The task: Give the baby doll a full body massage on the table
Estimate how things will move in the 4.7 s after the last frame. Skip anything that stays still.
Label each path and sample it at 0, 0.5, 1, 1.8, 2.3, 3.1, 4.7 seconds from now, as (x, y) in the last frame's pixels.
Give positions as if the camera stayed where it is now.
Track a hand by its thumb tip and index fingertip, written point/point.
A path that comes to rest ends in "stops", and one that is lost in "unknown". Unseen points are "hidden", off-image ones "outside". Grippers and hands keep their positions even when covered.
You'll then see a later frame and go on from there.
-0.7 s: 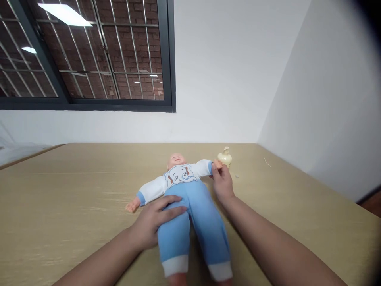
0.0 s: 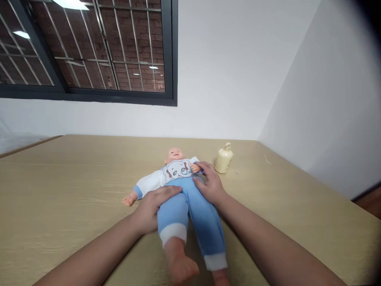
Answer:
left hand: (175, 213)/(184, 191) (174, 228)/(195, 213) (174, 204)/(181, 187) (177, 220)/(189, 199) (176, 213)/(187, 198) (175, 214)/(185, 195) (170, 207)/(180, 193)
right hand: (196, 177)/(197, 163) (212, 165)/(212, 165) (200, 175)/(200, 165) (214, 164)/(212, 163) (209, 166)/(212, 161) (203, 170)/(206, 160) unknown

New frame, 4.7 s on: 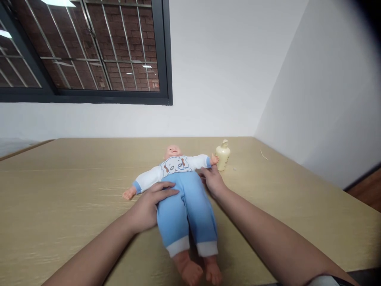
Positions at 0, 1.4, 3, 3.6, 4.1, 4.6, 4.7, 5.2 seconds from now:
baby doll in blue overalls: (179, 180) (169, 190) (164, 194) (168, 194) stops
left hand: (170, 207)/(180, 193) (148, 178)/(146, 182) unknown

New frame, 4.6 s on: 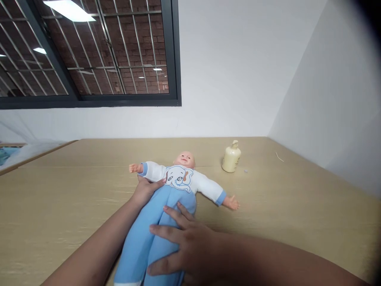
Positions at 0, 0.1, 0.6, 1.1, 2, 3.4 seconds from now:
baby doll in blue overalls: (176, 194) (175, 194) (175, 192) (178, 193) (178, 191) (182, 189)
right hand: outside/(154, 270) (171, 283)/(156, 266) (187, 196)/(178, 191) (186, 235)/(167, 219) (188, 205)/(178, 194) (192, 207)/(178, 200)

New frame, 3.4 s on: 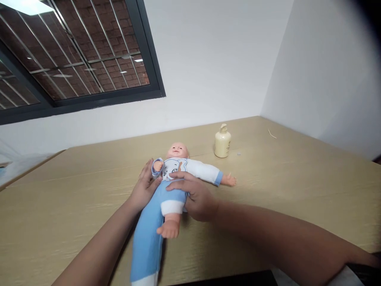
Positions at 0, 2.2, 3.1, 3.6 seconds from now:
right hand: (181, 200)/(166, 195) (172, 269)/(150, 265) (182, 189)/(169, 185) (179, 254)/(156, 238)

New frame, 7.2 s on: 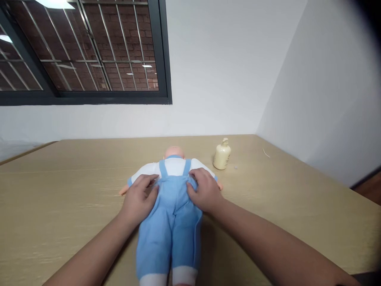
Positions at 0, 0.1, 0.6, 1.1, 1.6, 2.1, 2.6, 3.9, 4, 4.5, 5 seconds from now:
baby doll in blue overalls: (173, 191) (173, 191) (174, 199) (175, 206) (176, 206) (176, 204) (177, 207) (177, 207) (177, 208) stops
left hand: (159, 185)/(159, 177) (162, 189)/(168, 182) (168, 191)/(173, 193) (171, 198)/(174, 194) (173, 199)/(175, 199) (172, 194)/(176, 190) (174, 194)/(179, 191) (175, 191)/(176, 180) (175, 191)/(177, 181) (176, 193)/(177, 176) (177, 192)/(178, 180)
right hand: (190, 184)/(189, 177) (186, 189)/(182, 182) (179, 194)/(181, 198) (178, 200)/(180, 203) (178, 195)/(183, 201) (179, 195)/(178, 188) (179, 194)/(180, 191) (181, 191)/(178, 181) (181, 191)/(177, 180) (183, 182)/(181, 180) (182, 186)/(179, 181)

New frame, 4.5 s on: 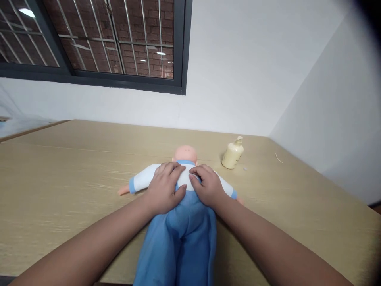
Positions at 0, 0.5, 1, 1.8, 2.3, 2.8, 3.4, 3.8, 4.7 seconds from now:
baby doll in blue overalls: (185, 200) (183, 203) (185, 200) (183, 210) stops
left hand: (185, 185)/(186, 169) (185, 185)/(187, 173) (186, 182)/(188, 171) (183, 171)/(174, 159) (180, 170)/(174, 173) (181, 171)/(172, 174) (179, 169)/(172, 174) (178, 173)/(180, 159) (177, 175)/(182, 164)
right hand: (192, 175)/(189, 173) (191, 179)/(187, 174) (190, 178)/(189, 171) (186, 173)/(193, 163) (189, 175)/(192, 169) (190, 178)/(194, 163) (190, 177)/(194, 163) (190, 178)/(193, 165) (190, 178)/(192, 168)

